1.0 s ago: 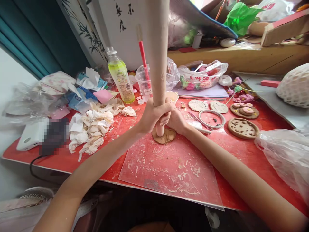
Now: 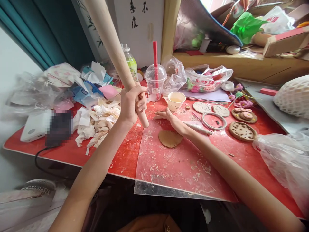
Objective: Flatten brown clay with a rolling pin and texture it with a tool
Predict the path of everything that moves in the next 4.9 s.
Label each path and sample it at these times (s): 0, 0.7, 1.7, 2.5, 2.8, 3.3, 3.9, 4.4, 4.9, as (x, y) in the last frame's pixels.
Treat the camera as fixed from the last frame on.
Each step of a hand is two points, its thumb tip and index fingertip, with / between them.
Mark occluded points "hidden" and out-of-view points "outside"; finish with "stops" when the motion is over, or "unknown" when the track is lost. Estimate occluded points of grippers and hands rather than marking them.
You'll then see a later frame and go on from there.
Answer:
wooden rolling pin: (121, 64) (138, 96) (130, 69) (97, 65) (99, 68) (99, 68) (103, 70) (106, 71) (111, 72)
clear plastic work board: (180, 161) (178, 161) (179, 160) (181, 155) (177, 156) stops
left hand: (147, 87)/(139, 97) (152, 96)/(144, 103) (151, 90)/(141, 100) (121, 77)/(113, 86) (121, 77)/(113, 87) (121, 77)/(113, 87) (124, 78)/(114, 86) (127, 79)/(118, 87) (132, 82)/(124, 90)
right hand: (167, 107)/(153, 116) (180, 103)/(164, 113) (163, 206)/(156, 166) (146, 117)/(146, 111) (145, 109)/(142, 108) (145, 106)/(139, 108) (146, 115)/(148, 113) (148, 115)/(154, 120) (157, 117)/(160, 121)

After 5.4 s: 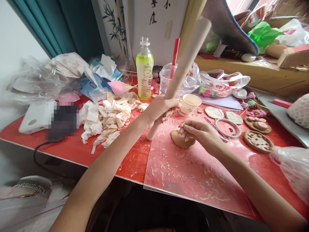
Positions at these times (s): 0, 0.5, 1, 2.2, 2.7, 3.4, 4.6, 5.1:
wooden rolling pin: (176, 84) (181, 87) (180, 87) (177, 90) (185, 92) (187, 99) (183, 98) (184, 98)
left hand: (181, 105)/(173, 108) (186, 108)/(176, 111) (186, 108)/(176, 111) (185, 109)/(176, 109) (190, 114)/(182, 115) (193, 117)/(188, 120) (191, 116)/(183, 117) (191, 116)/(183, 117)
right hand: (183, 125)/(179, 129) (189, 125)/(191, 134) (182, 128)/(181, 133) (186, 125)/(189, 133) (187, 125)/(185, 127) (189, 123)/(185, 127) (194, 115)/(201, 129) (193, 121)/(194, 122)

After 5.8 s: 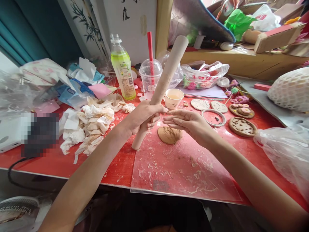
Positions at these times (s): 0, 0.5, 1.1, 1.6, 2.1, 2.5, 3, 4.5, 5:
wooden rolling pin: (159, 94) (160, 94) (161, 94) (161, 94) (161, 93) (163, 93) (163, 93) (147, 44) (144, 35)
left hand: (168, 111)/(161, 114) (169, 112)/(162, 114) (169, 112)/(162, 114) (169, 113)/(163, 113) (170, 113)/(164, 114) (171, 113)/(165, 115) (171, 114)/(165, 115) (194, 88)/(176, 99) (190, 83)/(177, 94)
right hand: (172, 118)/(169, 117) (171, 119)/(171, 122) (172, 122)/(174, 128) (169, 119)/(173, 126) (176, 116)/(180, 127) (174, 117)/(167, 109) (168, 130)/(160, 119) (182, 108)/(166, 114) (191, 103)/(168, 112)

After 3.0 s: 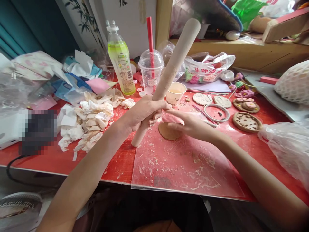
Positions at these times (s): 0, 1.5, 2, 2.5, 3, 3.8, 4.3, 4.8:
wooden rolling pin: (164, 85) (146, 23) (143, 7) (189, 30) (198, 42) (175, 31) (134, 29) (169, 51)
left hand: (173, 108)/(166, 109) (199, 77)/(179, 90) (195, 71)/(180, 84) (220, 67)/(199, 82) (216, 79)/(197, 86) (211, 80)/(192, 92) (178, 70)/(165, 83) (188, 74)/(173, 84)
right hand: (169, 125)/(161, 114) (184, 102)/(167, 109) (193, 97)/(169, 107) (196, 96)/(167, 109) (181, 104)/(170, 119) (187, 101)/(170, 108) (187, 102)/(167, 104) (189, 102)/(168, 105)

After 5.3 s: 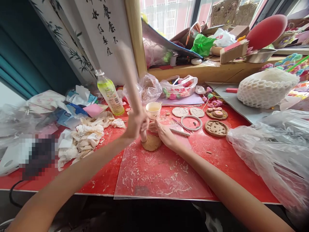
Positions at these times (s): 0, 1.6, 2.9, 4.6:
wooden rolling pin: (134, 97) (128, 81) (131, 94) (143, 176)
left hand: (147, 104)/(138, 111) (168, 108)/(157, 117) (161, 111)/(151, 120) (144, 48)/(158, 69)
right hand: (155, 122)/(148, 128) (164, 113)/(148, 118) (161, 116)/(146, 122) (152, 127)/(150, 126)

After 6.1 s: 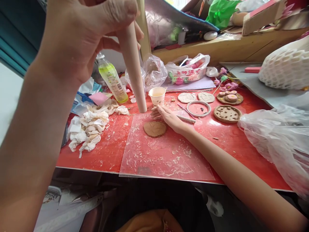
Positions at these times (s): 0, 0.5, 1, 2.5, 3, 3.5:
wooden rolling pin: (130, 55) (149, 63) hidden (163, 70) (172, 69) (177, 68)
left hand: (119, 9)/(138, 4) (164, 45)/(164, 43) unknown
right hand: (156, 106)/(152, 111) (161, 101)/(146, 108) (171, 96)/(154, 103) (179, 91)/(162, 99) (183, 90)/(163, 96) (177, 91)/(164, 100)

